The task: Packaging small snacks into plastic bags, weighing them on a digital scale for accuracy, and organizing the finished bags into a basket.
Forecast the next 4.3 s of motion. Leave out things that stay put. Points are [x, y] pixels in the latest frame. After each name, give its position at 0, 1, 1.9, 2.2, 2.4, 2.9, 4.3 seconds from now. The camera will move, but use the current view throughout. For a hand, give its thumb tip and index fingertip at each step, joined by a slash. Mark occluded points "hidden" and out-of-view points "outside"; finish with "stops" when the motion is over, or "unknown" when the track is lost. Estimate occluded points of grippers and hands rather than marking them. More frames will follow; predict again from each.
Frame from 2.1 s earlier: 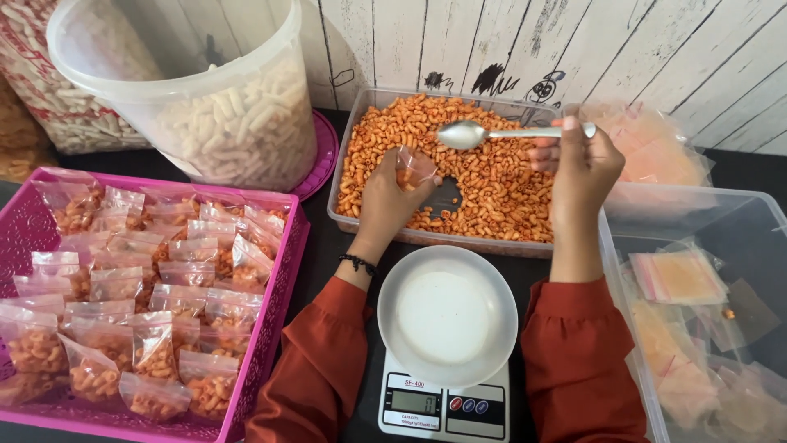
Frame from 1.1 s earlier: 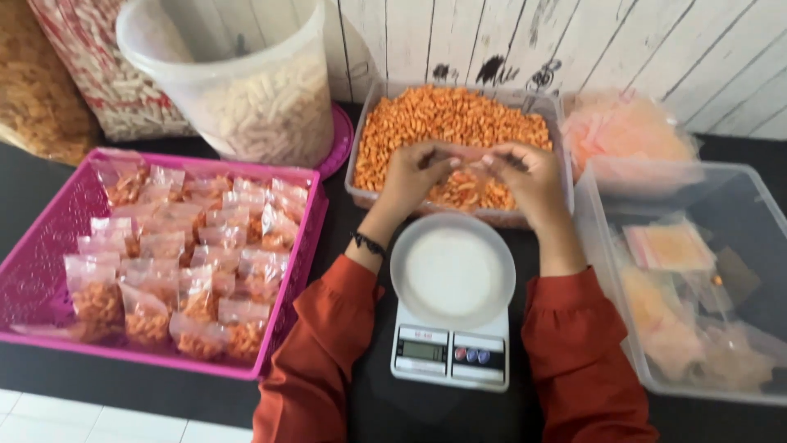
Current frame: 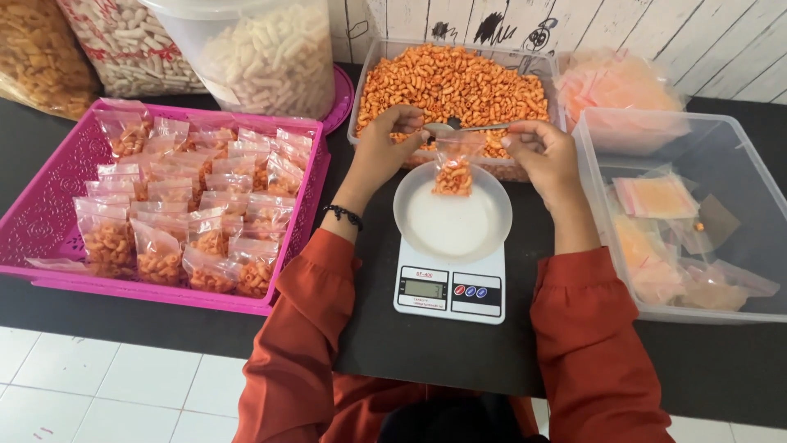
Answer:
small clear zip bag of orange snacks: [453, 167] [453, 167] [454, 172] [458, 168] [469, 165] [449, 154] [76, 134]
left hand: [427, 137]/[423, 113] [427, 141]/[424, 120] [438, 155]/[440, 133] [449, 148]/[451, 135] [462, 146]/[464, 136] [449, 125]/[449, 117] [43, 119]/[45, 117]
right hand: [506, 139]/[513, 127] [507, 150]/[514, 137] [476, 154]/[479, 136] [474, 152]/[475, 144] [477, 148]/[478, 140] [477, 131]/[480, 125] [109, 131]/[107, 134]

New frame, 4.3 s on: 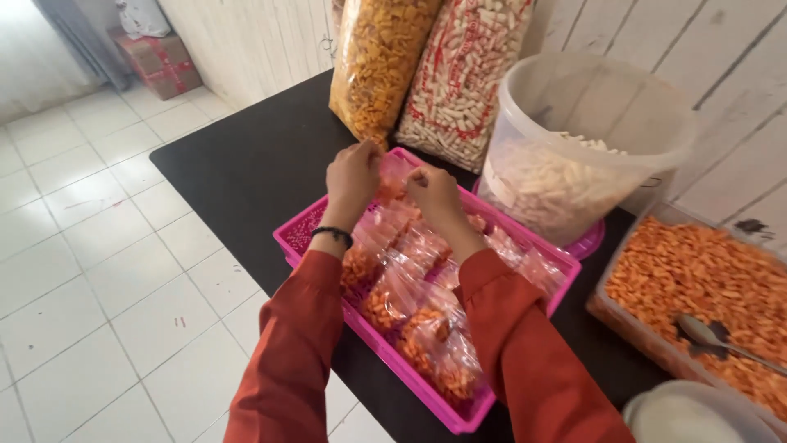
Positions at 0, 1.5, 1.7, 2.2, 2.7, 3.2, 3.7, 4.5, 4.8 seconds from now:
small clear zip bag of orange snacks: [391, 180] hidden [406, 195] stops
left hand: [377, 159]/[378, 157] [418, 179]/[418, 172] [508, 205]/[509, 194] outside outside outside outside outside outside
right hand: [408, 184]/[404, 184] [487, 216]/[480, 204] [559, 244]/[544, 230] outside outside outside outside outside outside

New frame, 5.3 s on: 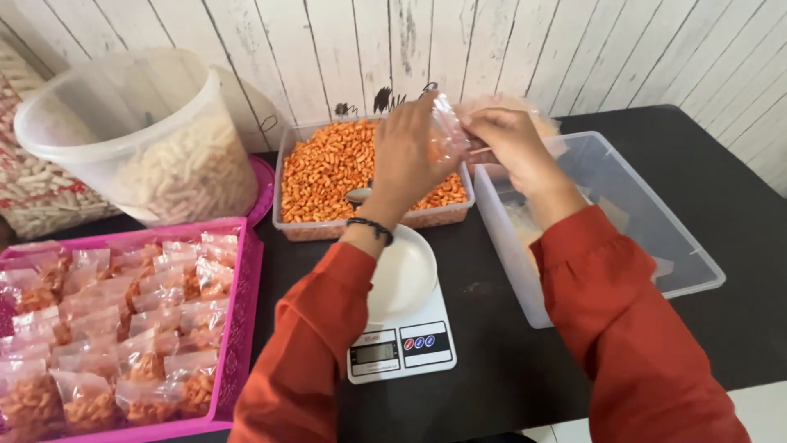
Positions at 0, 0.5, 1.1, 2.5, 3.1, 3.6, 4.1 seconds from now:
small clear zip bag: [446, 130] [380, 147] [359, 173] [360, 184] stops
left hand: [464, 155]/[436, 94] [393, 170]/[371, 118] [370, 186]/[347, 150] [373, 201]/[348, 165] stops
right hand: [465, 120]/[462, 122] [392, 134]/[391, 134] [376, 170]/[368, 163] [365, 173]/[363, 166] [363, 180]/[361, 173] [362, 176]/[358, 170] [361, 185]/[360, 183]

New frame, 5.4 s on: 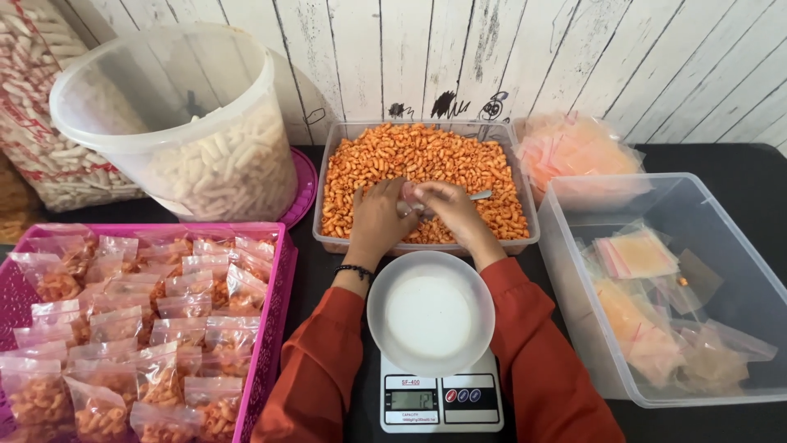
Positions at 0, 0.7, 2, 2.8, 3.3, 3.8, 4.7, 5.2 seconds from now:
metal spoon: [445, 202] [431, 208] [445, 192] [436, 171] [466, 171] [447, 202] [436, 166] [436, 161]
small clear zip bag: [411, 199] [366, 179] [368, 177] [394, 190] [376, 181] [372, 181] [392, 191] [389, 189]
left hand: [416, 216]/[405, 181] [387, 179]/[360, 161] [396, 178]/[357, 154] [416, 200]/[393, 170] [400, 180]/[370, 158] [397, 179]/[365, 157] [412, 200]/[391, 170] [407, 198]/[385, 167]
right hand: [414, 191]/[412, 188] [466, 205]/[473, 194] [478, 167]/[464, 177] [469, 148]/[457, 155] [499, 151]/[492, 158] [469, 177]/[465, 186] [468, 148]/[459, 153] [472, 146]/[461, 149]

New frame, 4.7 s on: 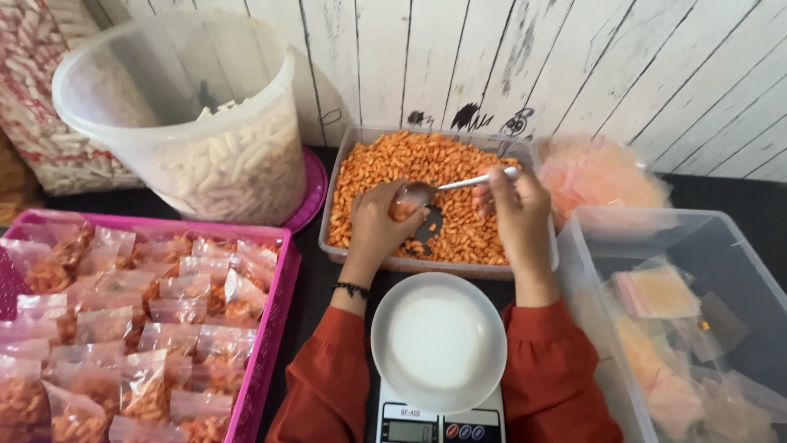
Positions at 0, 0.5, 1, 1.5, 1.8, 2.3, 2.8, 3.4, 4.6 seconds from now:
metal spoon: [459, 185] [451, 185] [459, 205] [475, 203] [486, 176] [479, 192] [446, 215] [486, 189] [466, 232]
small clear zip bag: [407, 204] [403, 202] [386, 193] [392, 194] [402, 196] [396, 193] [392, 190] [394, 192] [403, 220]
left hand: [428, 215]/[407, 182] [422, 213]/[402, 178] [408, 196]/[380, 170] [411, 202]/[382, 171] [422, 209]/[392, 170] [416, 201]/[388, 170] [414, 199]/[384, 168] [415, 199]/[387, 172] [413, 199]/[399, 197]
right hand: [496, 169]/[484, 173] [501, 168]/[488, 170] [496, 186]/[491, 190] [526, 179]/[515, 187] [543, 161]/[530, 165] [524, 174]/[513, 183] [482, 192]/[478, 200] [550, 171]/[533, 176] [493, 193]/[502, 189]

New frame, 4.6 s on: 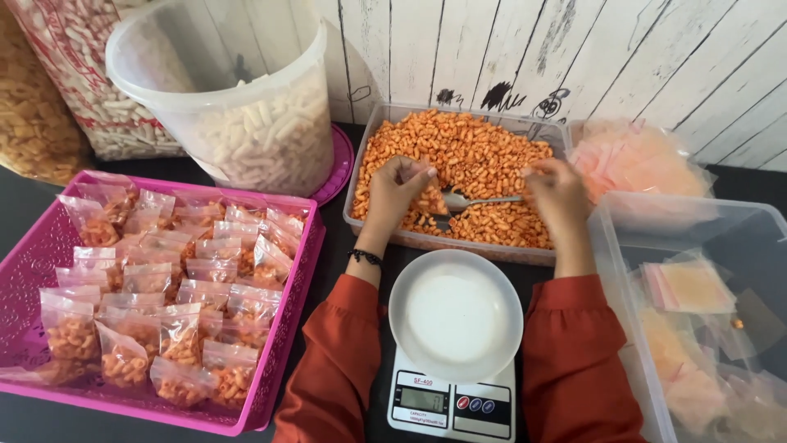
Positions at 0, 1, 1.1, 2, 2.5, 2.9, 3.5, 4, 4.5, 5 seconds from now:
metal spoon: [487, 201] [525, 371] stops
small clear zip bag: [425, 194] [481, 223] [484, 237] [468, 259] [457, 263] [457, 263] [458, 263] [469, 248] [469, 252] [463, 263]
left hand: [437, 174]/[423, 172] [479, 240]/[468, 227] [478, 257]/[468, 240] [459, 258]/[450, 250] [428, 233]/[418, 210] [414, 224]/[404, 204] [425, 239]/[420, 221] [447, 235]/[450, 231] [449, 240]/[451, 235] [417, 218]/[402, 196]
right hand: [518, 172]/[528, 169] [473, 255]/[476, 228] [469, 265]/[472, 228] [477, 256]/[483, 232] [507, 249]/[513, 225] [524, 237]/[533, 221] [488, 240]/[494, 222] [489, 231]/[492, 220] [488, 238]/[492, 229] [521, 235]/[529, 220]

